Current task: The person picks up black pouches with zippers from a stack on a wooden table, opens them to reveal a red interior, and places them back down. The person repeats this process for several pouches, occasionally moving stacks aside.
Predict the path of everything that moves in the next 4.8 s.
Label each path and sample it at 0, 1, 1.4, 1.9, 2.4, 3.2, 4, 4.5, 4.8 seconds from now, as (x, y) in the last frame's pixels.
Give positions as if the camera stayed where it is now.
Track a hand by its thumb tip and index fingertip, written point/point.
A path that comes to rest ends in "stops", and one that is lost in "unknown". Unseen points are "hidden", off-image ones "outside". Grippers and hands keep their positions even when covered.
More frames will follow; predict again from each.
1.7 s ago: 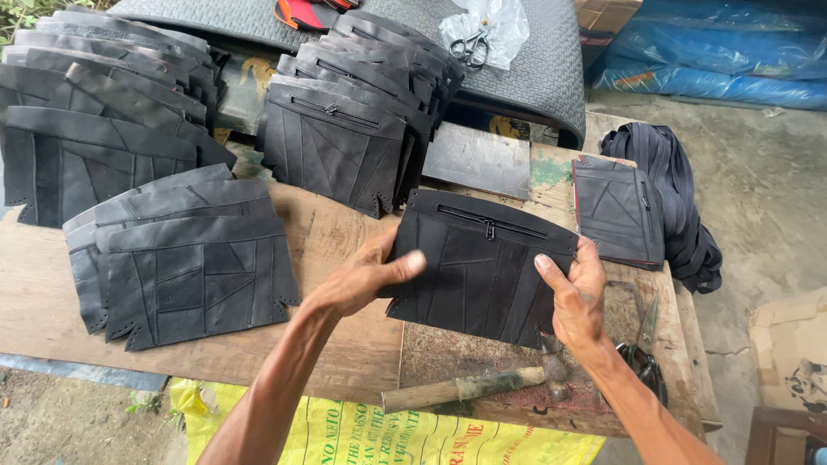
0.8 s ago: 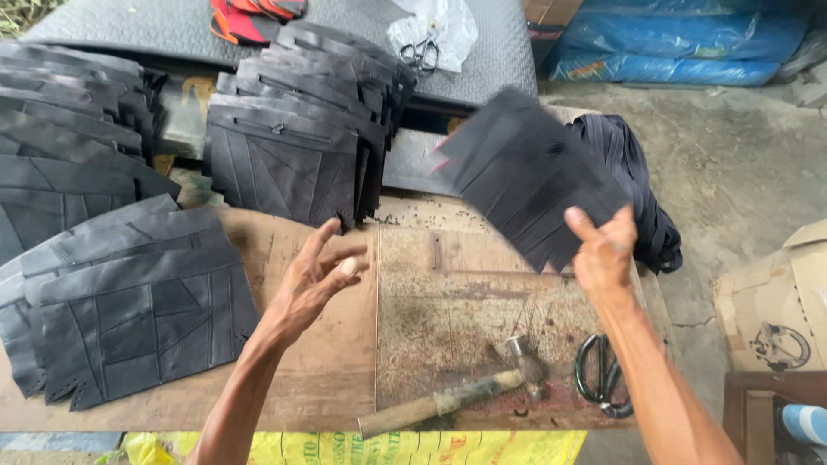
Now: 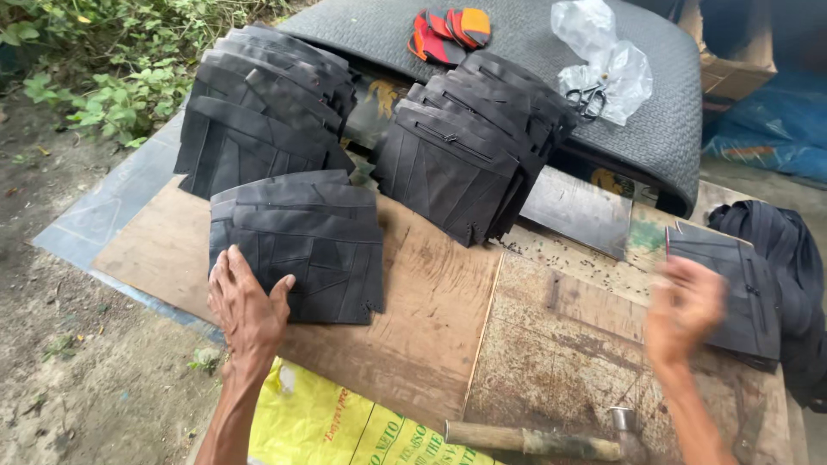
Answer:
black patchwork panel with red lining: (308, 269) (300, 275) (288, 266) (373, 295) (471, 283) (512, 302) (526, 301) (528, 327) (519, 328)
black zippered pouch panel: (442, 174) (432, 181) (479, 214) (428, 305) (487, 304) (506, 311) (513, 314) (517, 333) (510, 335)
left hand: (290, 279)/(237, 250) (284, 286)/(233, 264) (231, 266)/(221, 254) (413, 267)/(421, 259) (414, 247)/(424, 223) (450, 289)/(433, 253) (463, 296)/(447, 272) (440, 309)/(449, 284) (438, 300)/(443, 292)
right hand: (665, 276)/(678, 270) (477, 205)/(505, 188) (546, 213)/(564, 182) (504, 267)/(505, 245) (555, 280)/(571, 265) (562, 309)/(572, 291) (565, 315)/(585, 299) (579, 318)/(588, 289) (572, 318)/(584, 288)

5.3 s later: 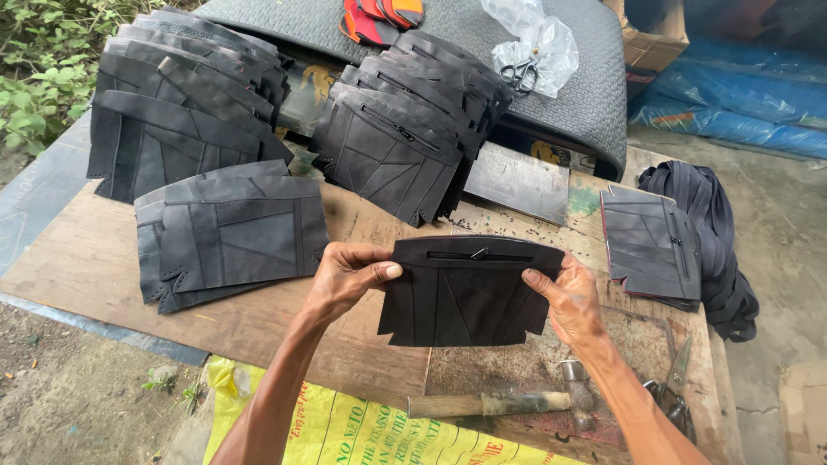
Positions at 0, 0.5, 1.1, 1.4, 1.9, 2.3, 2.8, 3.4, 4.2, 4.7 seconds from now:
black zippered pouch panel: (468, 292) (458, 280) (471, 259) (503, 276) (536, 252) (567, 229) (655, 251) (646, 240) stops
black patchwork panel with red lining: (243, 235) (243, 235) (243, 235) (243, 235) (243, 235) (243, 235) (243, 235) (241, 236) (247, 225) (357, 267)
black zippered pouch panel: (388, 160) (388, 160) (388, 160) (388, 160) (388, 160) (388, 160) (388, 160) (388, 160) (457, 191) (392, 275)
left hand: (397, 267)/(400, 257) (399, 243)/(401, 225) (412, 218)/(416, 202) (450, 226)/(453, 208) (480, 236)/(483, 208) (491, 230)/(472, 181) (417, 262)/(406, 231) (241, 250)/(169, 225) (177, 228)/(162, 204) (395, 246)/(415, 241)
right hand: (526, 278)/(533, 252) (527, 265)/(532, 235) (541, 282)/(535, 232) (563, 286)/(562, 243) (594, 267)/(589, 231) (624, 254)/(634, 217) (667, 281)/(702, 279) (505, 211)/(509, 196) (511, 181)/(525, 155) (470, 253)/(472, 230)

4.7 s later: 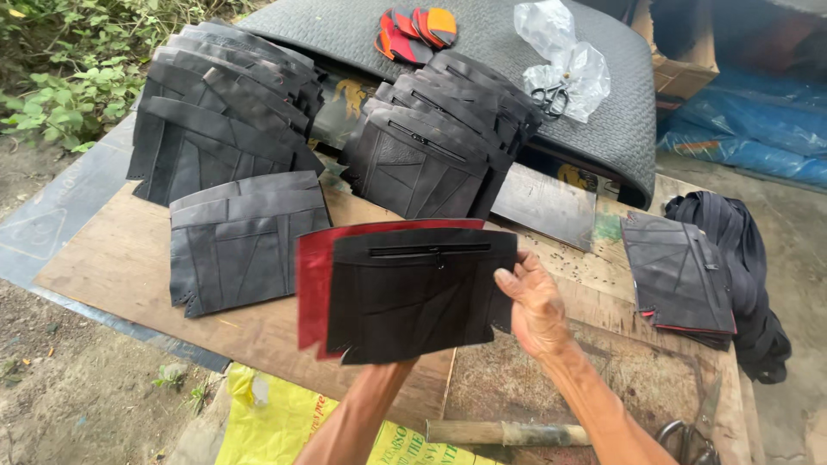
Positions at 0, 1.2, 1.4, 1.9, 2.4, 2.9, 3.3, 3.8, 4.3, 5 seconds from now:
black patchwork panel with red lining: (381, 282) (481, 284) (483, 285) (483, 287) (485, 293) (486, 305) (496, 306) (501, 306) (501, 307) (493, 303)
black zippered pouch panel: (420, 294) (477, 310) (478, 312) (476, 311) (483, 314) (485, 319) (496, 319) stops
left hand: (421, 264)/(441, 259) (462, 291)/(451, 274) (458, 299)/(452, 261) (441, 285)/(444, 281) (436, 287)/(436, 282) (433, 316)/(424, 283) (432, 302)/(431, 278) (435, 297)/(421, 259) (436, 276)/(428, 278) (442, 276)/(428, 275)
right hand: (499, 277)/(502, 252) (539, 300)/(545, 284) (542, 304)/(548, 289) (536, 305)/(543, 290) (542, 308)/(547, 293) (549, 309)/(573, 273) (551, 325)/(569, 287) (571, 329)/(577, 302) stops

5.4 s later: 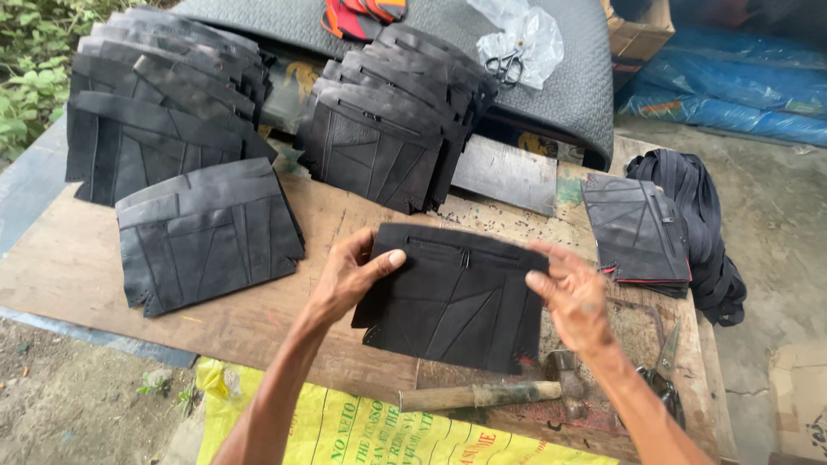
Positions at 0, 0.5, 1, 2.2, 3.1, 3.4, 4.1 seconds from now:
black zippered pouch panel: (452, 297) (468, 269) (460, 240) (452, 261) (444, 241) (446, 240) (447, 249)
left hand: (403, 258)/(398, 238) (418, 233)/(422, 216) (409, 213)/(412, 191) (408, 223)/(412, 208) (391, 208)/(400, 189) (396, 208)/(405, 190) (395, 228)/(405, 198)
right hand: (531, 282)/(533, 246) (538, 247)/(542, 228) (540, 258)/(550, 207) (529, 251)/(530, 217) (522, 280)/(516, 249) (525, 277)/(519, 248) (522, 278)/(529, 235)

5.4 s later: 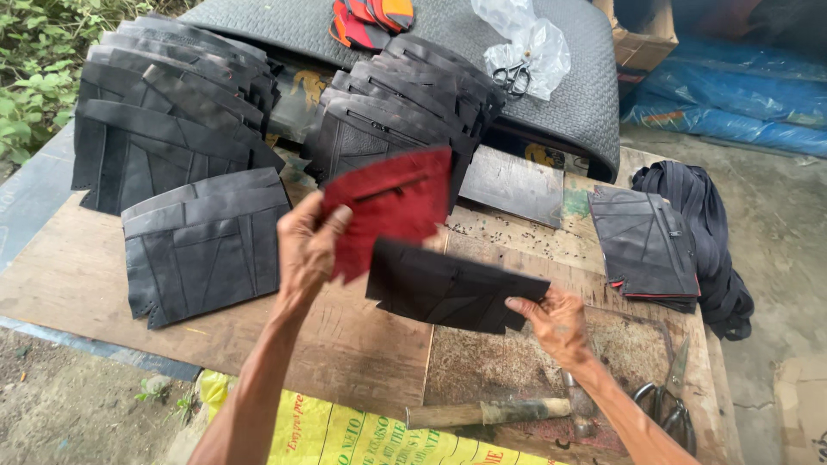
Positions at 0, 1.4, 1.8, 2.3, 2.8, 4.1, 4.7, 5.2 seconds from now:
black patchwork panel with red lining: (385, 209) (412, 255) stops
black zippered pouch panel: (452, 289) (533, 277) (588, 236) (532, 285) (514, 299) (519, 305) (530, 308) (529, 306)
black patchwork panel with red lining: (207, 252) (215, 253) (221, 262) (320, 244) (394, 246) (349, 324) stops
black patchwork panel with red lining: (159, 155) (159, 155) (159, 155) (159, 155) (159, 155) (159, 155) (154, 163) (101, 130)
left hand: (347, 212)/(350, 200) (259, 250)/(239, 203) (249, 220)/(238, 198) (305, 231)/(304, 207) (355, 220)/(361, 206) (208, 204)/(203, 185) (183, 154)/(194, 130) (91, 58)/(98, 76)
right hand: (511, 303)/(509, 297) (573, 261)/(575, 240) (643, 240)/(653, 220) (594, 264)/(604, 244) (577, 293)/(581, 265) (572, 280)/(575, 272) (582, 282)/(582, 270) (579, 281)/(582, 270)

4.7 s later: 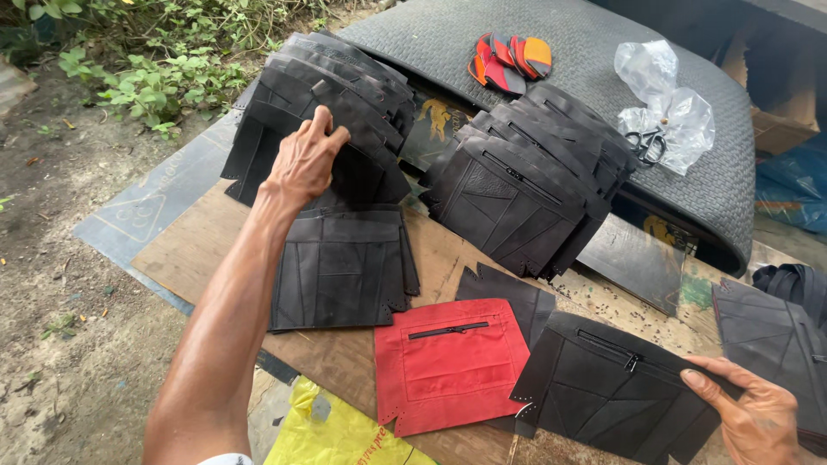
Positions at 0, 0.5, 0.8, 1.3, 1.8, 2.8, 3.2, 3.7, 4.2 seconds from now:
black zippered pouch panel: (620, 390) (617, 386) (616, 386) (606, 388) (604, 387) (598, 383) stops
black patchwork panel with red lining: (300, 161) (283, 131) (334, 260) (327, 268) (327, 268) (327, 268) hidden hidden hidden
black patchwork panel with red lining: (355, 127) (355, 127) (355, 127) (334, 147) (291, 117) (336, 282) stops
black patchwork panel with red lining: hidden hidden hidden hidden (319, 154) (305, 139) (314, 140) (323, 248) (317, 251)
left hand: (323, 156)/(339, 138) (296, 67)/(293, 83) (386, 233)/(384, 212) (398, 183)/(396, 163) (300, 93)/(292, 85) (361, 186)/(340, 153) (313, 113)/(303, 71) (356, 221)/(356, 194) (338, 216)/(346, 200)
right hand: (692, 380)/(693, 366) (687, 378)/(691, 366) (680, 376)/(683, 363) (675, 378)/(675, 362) (673, 378)/(674, 362) (667, 382)/(669, 367) (662, 378)/(669, 368) (666, 375)/(672, 367) (662, 389)/(653, 372)

